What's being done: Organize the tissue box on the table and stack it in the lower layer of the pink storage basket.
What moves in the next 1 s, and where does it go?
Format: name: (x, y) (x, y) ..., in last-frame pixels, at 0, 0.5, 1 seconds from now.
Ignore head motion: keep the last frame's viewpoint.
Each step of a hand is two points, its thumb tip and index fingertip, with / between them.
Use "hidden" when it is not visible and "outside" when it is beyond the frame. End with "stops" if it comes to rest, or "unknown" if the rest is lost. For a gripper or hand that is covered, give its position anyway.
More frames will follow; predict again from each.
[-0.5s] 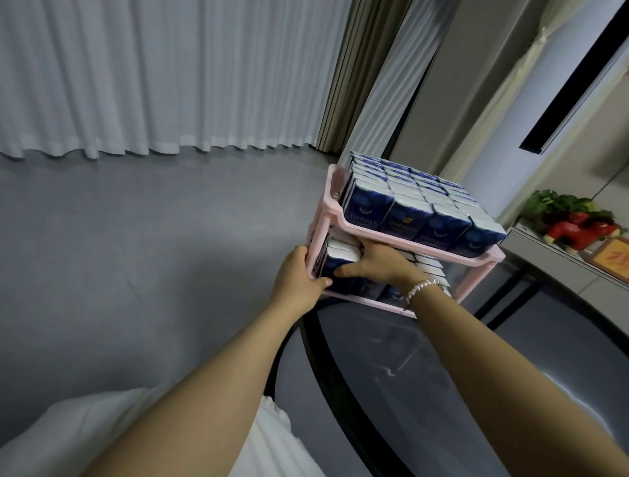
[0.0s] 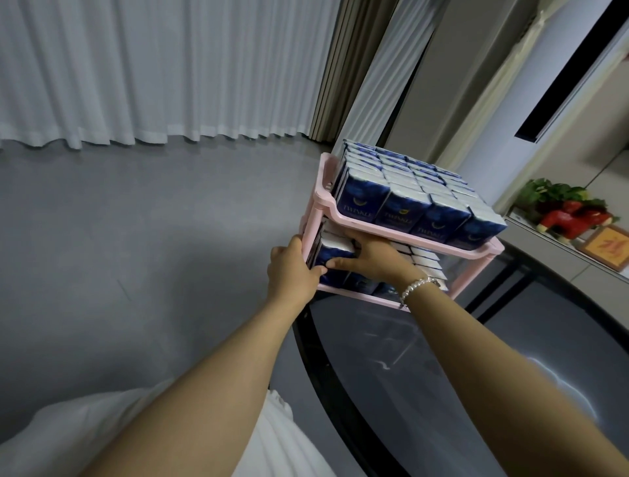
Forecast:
blue and white tissue pack: (334, 262) (329, 267) (344, 271)
left hand: (323, 265)/(306, 245) (320, 273)/(305, 248) (334, 267)/(298, 210)
right hand: (326, 263)/(329, 222) (324, 264)/(324, 223) (371, 264)/(369, 237)

